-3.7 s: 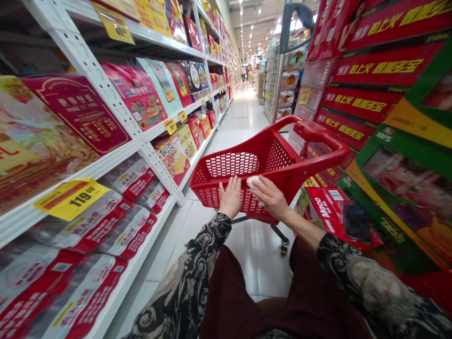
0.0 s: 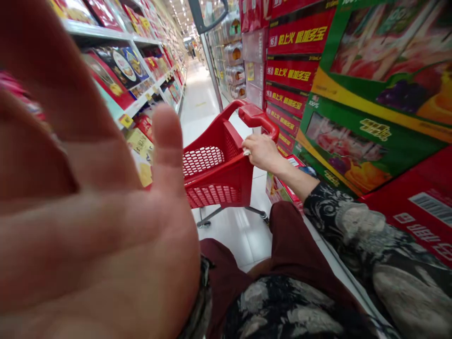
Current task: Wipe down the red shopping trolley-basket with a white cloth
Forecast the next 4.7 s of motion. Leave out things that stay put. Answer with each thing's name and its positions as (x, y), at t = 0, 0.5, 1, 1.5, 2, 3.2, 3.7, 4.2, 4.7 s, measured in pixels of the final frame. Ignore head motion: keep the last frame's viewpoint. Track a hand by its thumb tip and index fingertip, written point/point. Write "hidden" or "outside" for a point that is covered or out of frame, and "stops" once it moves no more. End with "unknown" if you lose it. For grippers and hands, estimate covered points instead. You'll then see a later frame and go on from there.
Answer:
red shopping trolley-basket: (215, 162) (218, 163) (211, 171) (209, 166) (212, 165) (216, 162) stops
white cloth: (246, 150) (262, 134) (257, 141) (231, 165) (225, 161) (219, 170) (225, 167) (229, 164) (230, 164)
right hand: (252, 151)/(244, 150) (264, 137)/(255, 133) (259, 143)/(251, 140) (233, 164)/(224, 155) (225, 173)/(219, 170) (243, 168)/(233, 152) (244, 169)/(234, 155) stops

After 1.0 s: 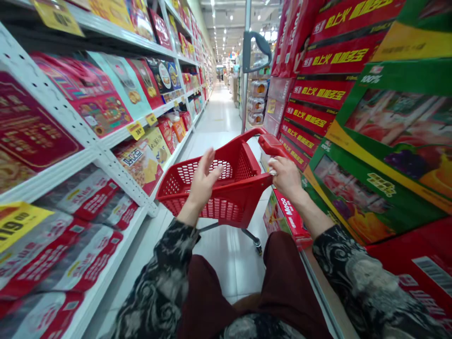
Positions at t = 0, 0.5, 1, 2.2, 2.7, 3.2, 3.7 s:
red shopping trolley-basket: (222, 183) (221, 177) (224, 177) (229, 175) stops
white cloth: (272, 167) (242, 183) (237, 178) (229, 184) (234, 182) (239, 181) (241, 181)
right hand: (273, 169)/(266, 164) (245, 182)/(238, 171) (234, 188)/(229, 184) (252, 188)/(247, 171) (253, 189)/(247, 174) stops

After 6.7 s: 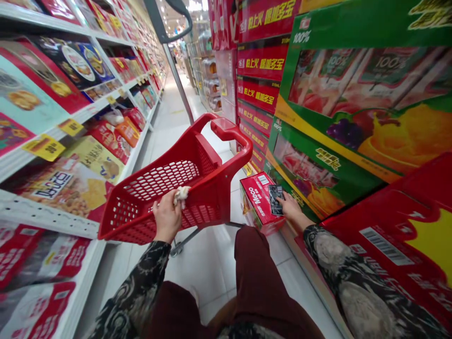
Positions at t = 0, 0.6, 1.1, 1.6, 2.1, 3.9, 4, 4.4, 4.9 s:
red shopping trolley-basket: (180, 184) (180, 185) (177, 186) (176, 188) (177, 186) (190, 174) (198, 168) (157, 199) (175, 196)
white cloth: (181, 196) (201, 182) (195, 185) (187, 190) (153, 208) (224, 152) (230, 152) (193, 190) (205, 210)
left hand: (178, 199)/(178, 190) (197, 188)/(198, 178) (189, 192)/(191, 182) (184, 197)/(185, 186) (153, 214)/(152, 202) unknown
right hand: (284, 205)/(277, 198) (223, 190)/(212, 178) (208, 185)/(200, 174) (208, 189)/(200, 176) (213, 185)/(204, 173) (224, 167)/(222, 163) (226, 169)/(219, 174) (195, 200)/(190, 197) (210, 217)/(200, 216)

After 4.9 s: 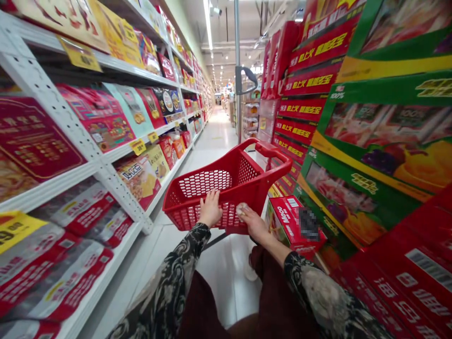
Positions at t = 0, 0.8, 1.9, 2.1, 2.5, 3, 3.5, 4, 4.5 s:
white cloth: (242, 210) (267, 178) (245, 203) (240, 182) (232, 195) (232, 196) (232, 186) (226, 211) (227, 215)
left hand: (218, 209)/(219, 192) (229, 202)/(225, 188) (226, 210)/(223, 192) (226, 211)/(223, 192) (224, 210)/(223, 193) (224, 211)/(222, 194) (217, 214)/(214, 196) (223, 215)/(223, 198) (224, 213)/(226, 209)
right hand: (244, 217)/(236, 215) (267, 188)/(259, 183) (248, 213)/(240, 209) (240, 195)/(232, 190) (232, 205)/(225, 203) (228, 208)/(222, 205) (232, 198)/(225, 193) (225, 216)/(224, 198) (307, 228)/(300, 221)

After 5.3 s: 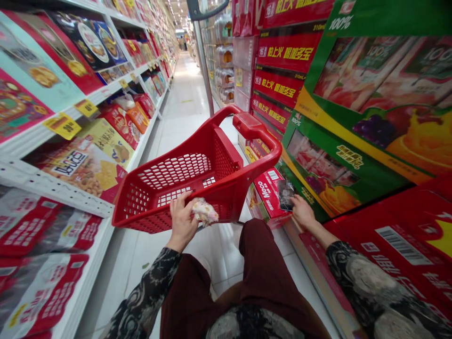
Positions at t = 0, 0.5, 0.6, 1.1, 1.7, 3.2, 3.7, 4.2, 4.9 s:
red shopping trolley-basket: (193, 176) (192, 177) (192, 177) (196, 172) (194, 176) (189, 179) (189, 177) (188, 182) (192, 191)
white cloth: (205, 212) (212, 211) (211, 212) (212, 211) (205, 196) (215, 167) (222, 156) (224, 161) (226, 166)
left hand: (196, 210)/(200, 202) (202, 210)/(205, 202) (201, 211)/(205, 203) (201, 210)/(206, 201) (210, 199)/(211, 196) unknown
right hand: (294, 208)/(287, 200) (263, 209)/(256, 202) (273, 206)/(267, 199) (294, 200)/(289, 190) (209, 219)/(199, 201) (217, 174)/(211, 164) (222, 163)/(216, 154) (230, 170)/(221, 160) (228, 179)/(216, 169)

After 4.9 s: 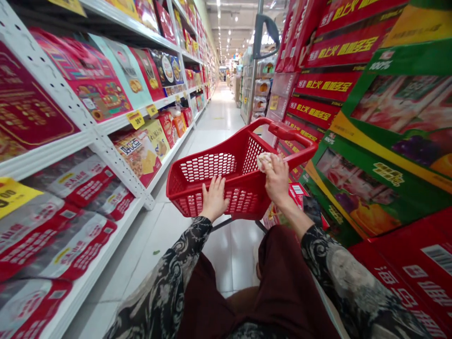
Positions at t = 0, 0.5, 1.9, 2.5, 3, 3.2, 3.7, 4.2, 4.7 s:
white cloth: (264, 162) (246, 170) (261, 201) (265, 191) (267, 185) (264, 188) (260, 183) (249, 176) (242, 169)
left hand: (225, 198)/(224, 179) (225, 196)/(224, 178) (267, 209)/(269, 204) (240, 190)/(237, 171) (239, 192)/(238, 172) (239, 193)/(237, 172) (239, 194)/(238, 173) (229, 194)/(225, 175) (227, 196)/(225, 177)
right hand: (264, 174)/(255, 163) (250, 182)/(241, 174) (269, 208)/(266, 193) (272, 199)/(262, 192) (272, 195)/(263, 187) (269, 196)/(260, 188) (264, 193)/(255, 185) (251, 187)/(243, 178) (245, 182)/(237, 173)

